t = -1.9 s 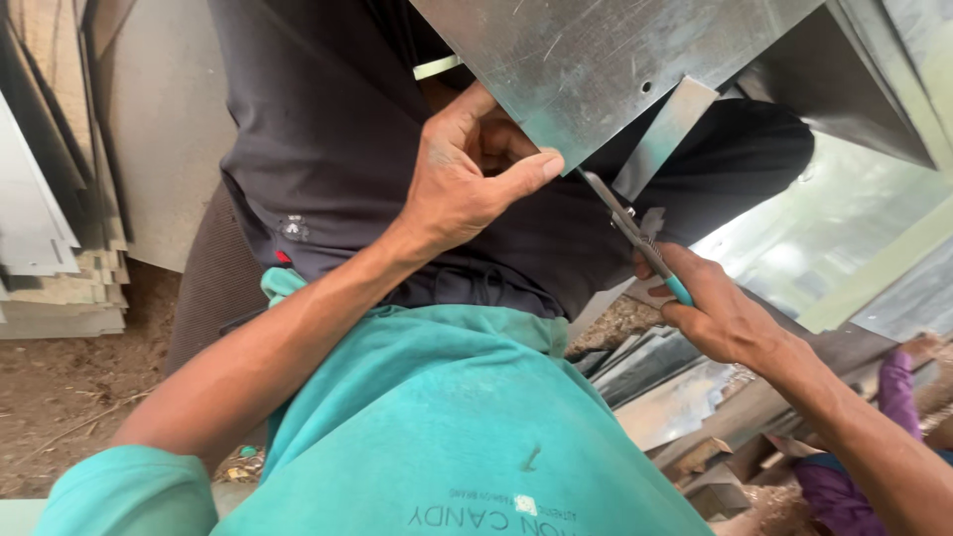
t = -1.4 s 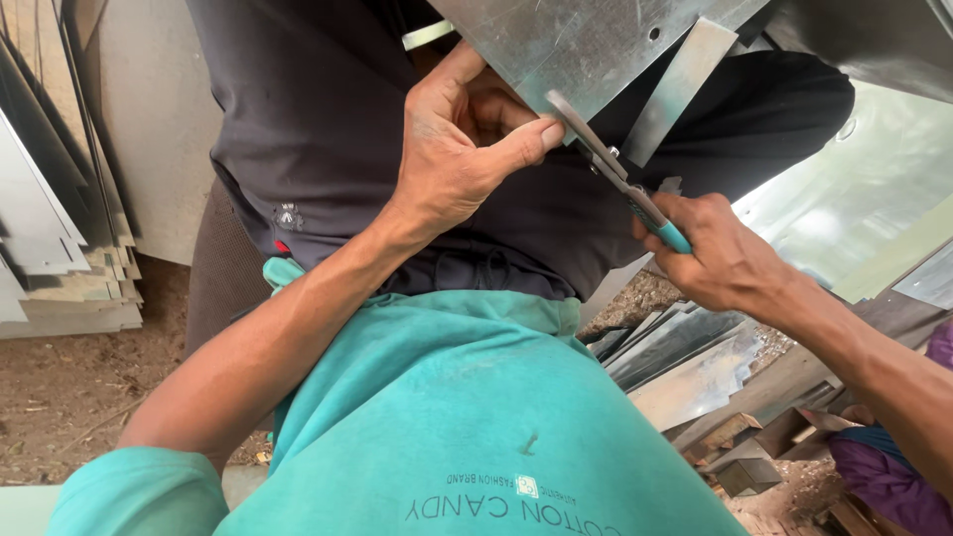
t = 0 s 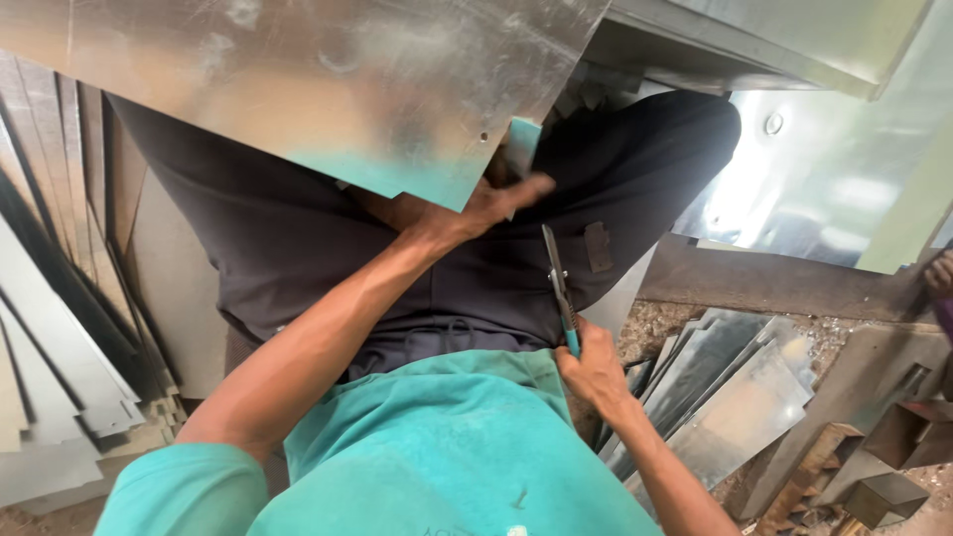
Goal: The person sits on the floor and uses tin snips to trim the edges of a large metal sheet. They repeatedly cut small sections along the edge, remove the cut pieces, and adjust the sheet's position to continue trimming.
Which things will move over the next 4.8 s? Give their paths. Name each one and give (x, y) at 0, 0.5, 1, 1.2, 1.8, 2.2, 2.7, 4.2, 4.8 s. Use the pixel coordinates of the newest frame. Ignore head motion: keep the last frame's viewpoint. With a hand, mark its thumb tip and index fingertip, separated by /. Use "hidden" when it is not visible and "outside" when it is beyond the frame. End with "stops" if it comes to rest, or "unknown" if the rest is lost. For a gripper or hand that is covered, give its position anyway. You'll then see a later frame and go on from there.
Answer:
large metal sheet: (328, 74) (311, 80) (288, 52) (288, 52) (291, 62) (390, 42) (474, 78) (469, 82) (431, 69)
tin snips with teal handles: (561, 292) (561, 291) (555, 293) (554, 293) (552, 295) (606, 256) (586, 243) (593, 207) (584, 201)
narrow metal strip: (521, 149) (513, 197) (513, 197) (513, 197) hidden hidden hidden hidden hidden
left hand: (536, 187)/(508, 154) (455, 152)/(427, 112) (469, 157)/(444, 106) (475, 155)/(452, 101) (504, 211)/(479, 166) (518, 154)/(524, 147) (582, 170)/(583, 167) (534, 122)/(526, 104) (570, 115)/(568, 99)
right hand: (564, 344)/(568, 328) (561, 345)/(566, 341) (561, 343)/(568, 342) (563, 343)/(568, 344) (560, 342)/(565, 340) (583, 330)/(563, 296) (559, 304)/(547, 294) (584, 292)/(558, 252) (556, 264)/(572, 254)

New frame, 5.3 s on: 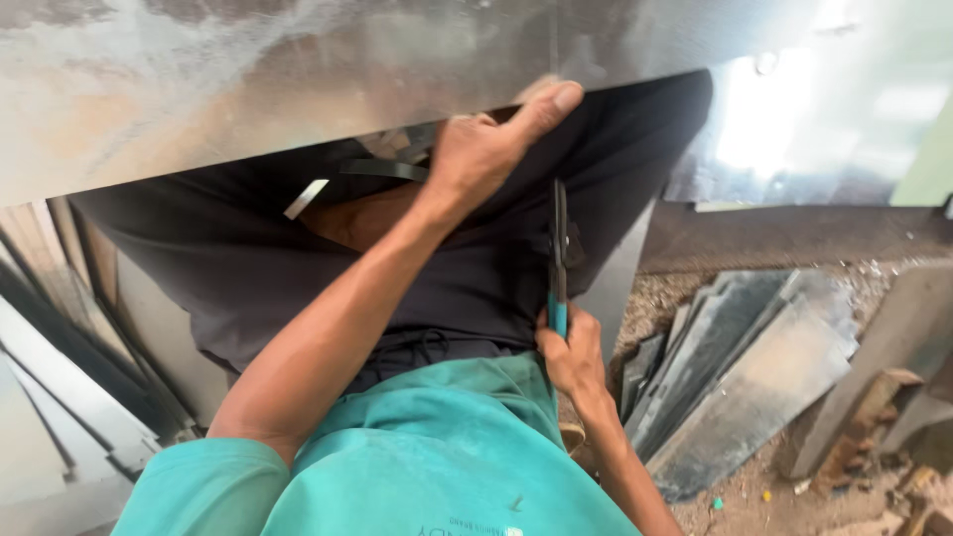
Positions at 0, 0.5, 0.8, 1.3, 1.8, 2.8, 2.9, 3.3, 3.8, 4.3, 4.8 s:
large metal sheet: (357, 63) (311, 55) (201, 8) (197, 118) (194, 138) (187, 181) (213, 143) (209, 146) (121, 125) (237, 117) (388, 90)
tin snips with teal handles: (558, 261) (563, 246) (539, 253) (422, 176) (443, 169) (536, 173) (547, 237) (507, 298) stops
small dark metal template: (564, 234) (564, 234) (564, 234) (564, 234) (564, 234) (564, 234) (564, 234) (564, 234) (554, 227) (544, 221) (617, 126)
left hand: (557, 110)/(548, 102) outside outside (210, 181)/(235, 158) (195, 187)/(215, 160) (392, 102)/(415, 103) (414, 99)/(425, 92) (405, 92)/(431, 90) (326, 264)/(244, 229) (227, 225)/(215, 229) (496, 180)/(505, 188)
right hand: (543, 333)/(543, 328) (546, 316)/(543, 314) (523, 311)/(515, 308) (479, 259)/(446, 233) (513, 210)/(505, 211) (584, 239)/(588, 235) (564, 287)/(560, 269) (439, 227)/(440, 206) (339, 72)/outside (544, 222)/(563, 202) (621, 151)/(628, 138)

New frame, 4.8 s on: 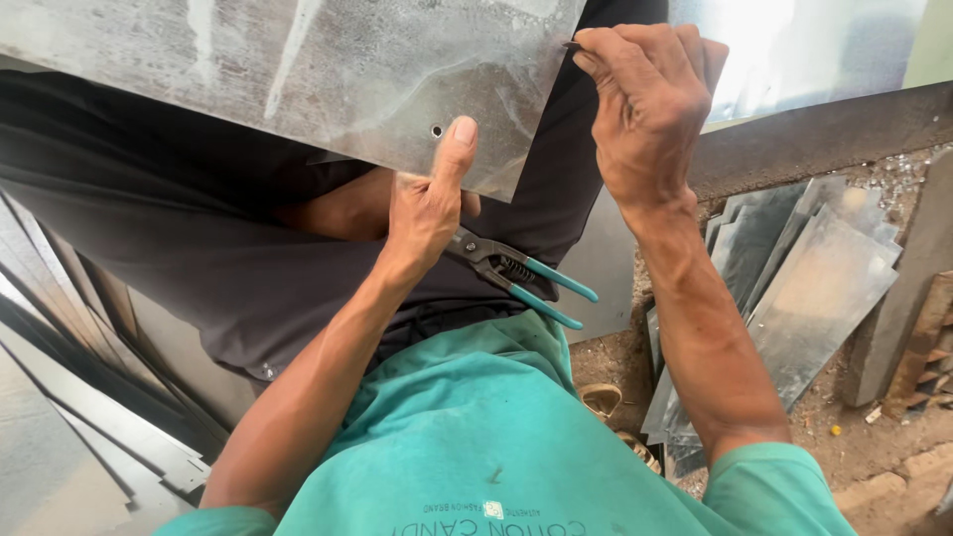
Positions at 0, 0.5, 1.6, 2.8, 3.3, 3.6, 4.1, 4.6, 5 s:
large metal sheet: (328, 67) (345, 106) (363, 89) (449, 68) (438, 90) (482, 71) (309, 53) (323, 54) (315, 50)
tin snips with teal handles: (509, 270) (509, 270) (509, 270) (601, 255) (580, 233) (572, 278) (454, 212) (459, 211) (409, 196)
small dark metal template: (572, 46) hidden hidden (543, 193) (533, 199) (539, 186) (548, 164) stops
left hand: (459, 137)/(476, 148) (473, 117)/(463, 174) (473, 91)/(464, 62) (577, 142)/(577, 138) (576, 142)/(577, 135) (540, 134)/(532, 125) (302, 199)/(317, 201) (320, 198)/(335, 209) (335, 206)/(342, 213)

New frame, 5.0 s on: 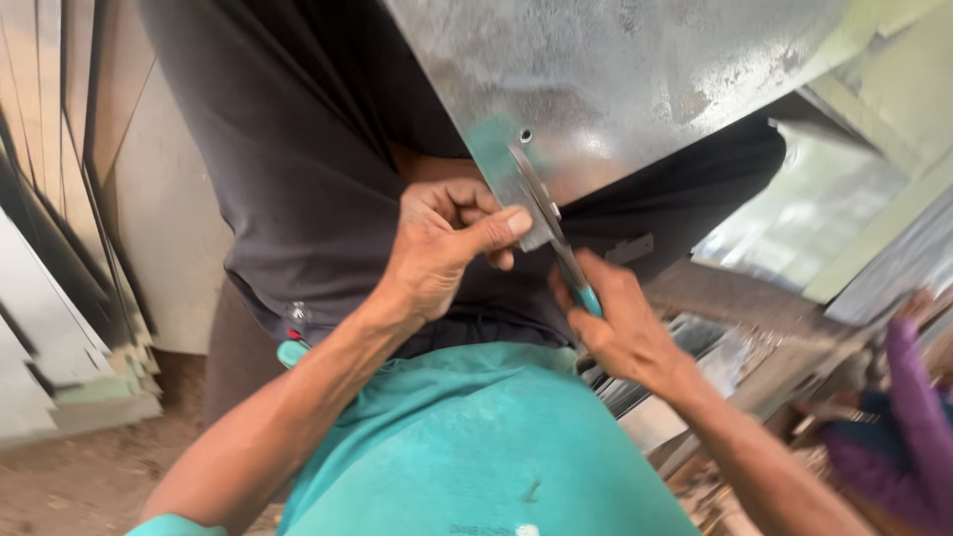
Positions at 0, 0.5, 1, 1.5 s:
large metal sheet: (610, 82) (570, 64) (629, 67) outside
tin snips with teal handles: (554, 231) (538, 208) (610, 301) (511, 188)
short metal strip: (515, 205) (492, 203) hidden hidden
left hand: (516, 216)/(509, 221) (514, 228)/(497, 222) (583, 225)/(529, 223) (360, 132)/(369, 106)
right hand: (574, 308)/(564, 288) (577, 280)/(565, 274) (599, 343)/(594, 340) (579, 253)/(532, 213)

